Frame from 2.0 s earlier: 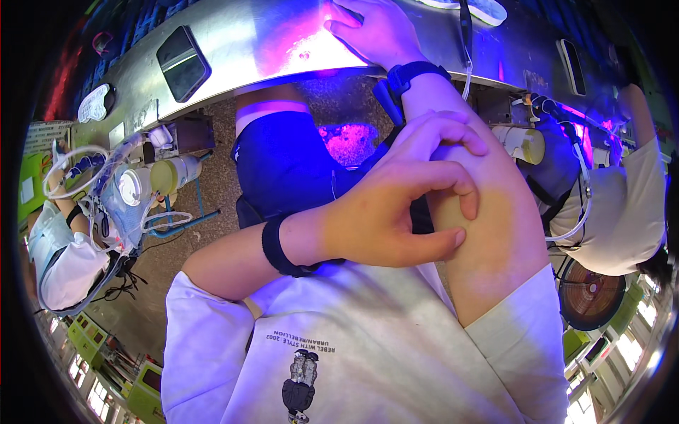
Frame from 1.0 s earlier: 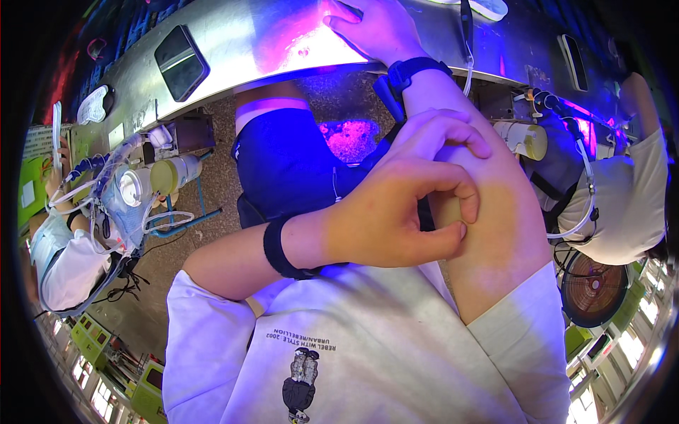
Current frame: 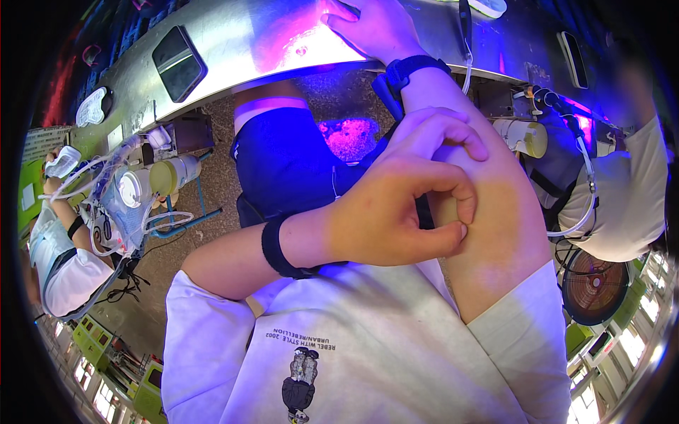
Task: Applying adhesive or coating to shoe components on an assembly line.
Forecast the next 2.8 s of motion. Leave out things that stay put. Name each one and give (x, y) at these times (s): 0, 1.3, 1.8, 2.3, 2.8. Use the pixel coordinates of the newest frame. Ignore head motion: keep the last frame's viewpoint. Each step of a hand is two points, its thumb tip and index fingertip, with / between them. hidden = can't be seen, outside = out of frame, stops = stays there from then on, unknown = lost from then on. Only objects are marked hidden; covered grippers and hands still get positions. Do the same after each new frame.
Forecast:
left hand: (453, 233)/(453, 216) (511, 408)/(564, 344) (539, 325)/(569, 289) outside (515, 359)/(560, 305)
right hand: (332, 19)/outside (323, 25)/outside (323, 25)/outside (310, 29)/outside (312, 23)/outside

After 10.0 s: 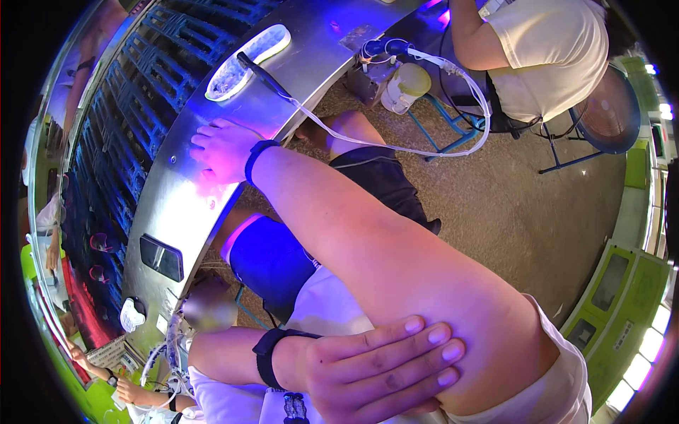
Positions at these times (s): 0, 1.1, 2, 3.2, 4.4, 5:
left hand: (430, 394)/(447, 359) (409, 347)/(416, 309) (369, 279)/(366, 192) (339, 241)/(334, 174) (360, 266)/(348, 168) (524, 303)/(521, 273)

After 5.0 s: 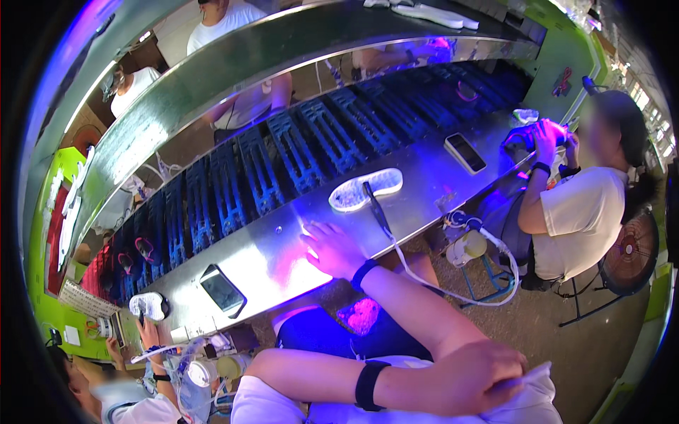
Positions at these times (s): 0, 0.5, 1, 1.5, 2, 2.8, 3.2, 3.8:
left hand: (514, 392)/(515, 376) (463, 341)/(466, 338) (452, 346)/(460, 333) (448, 372)/(456, 355) (449, 349)/(455, 347) (297, 358)/(282, 346) (277, 342)/(282, 345) (298, 377)/(290, 375)
right hand: (309, 254)/(306, 237) (307, 257)/(300, 234) (316, 253)/(312, 234) (317, 255)/(312, 236) (322, 253)/(316, 235) (372, 286)/(365, 270) (458, 324)/(458, 318) (441, 288)/(445, 287)

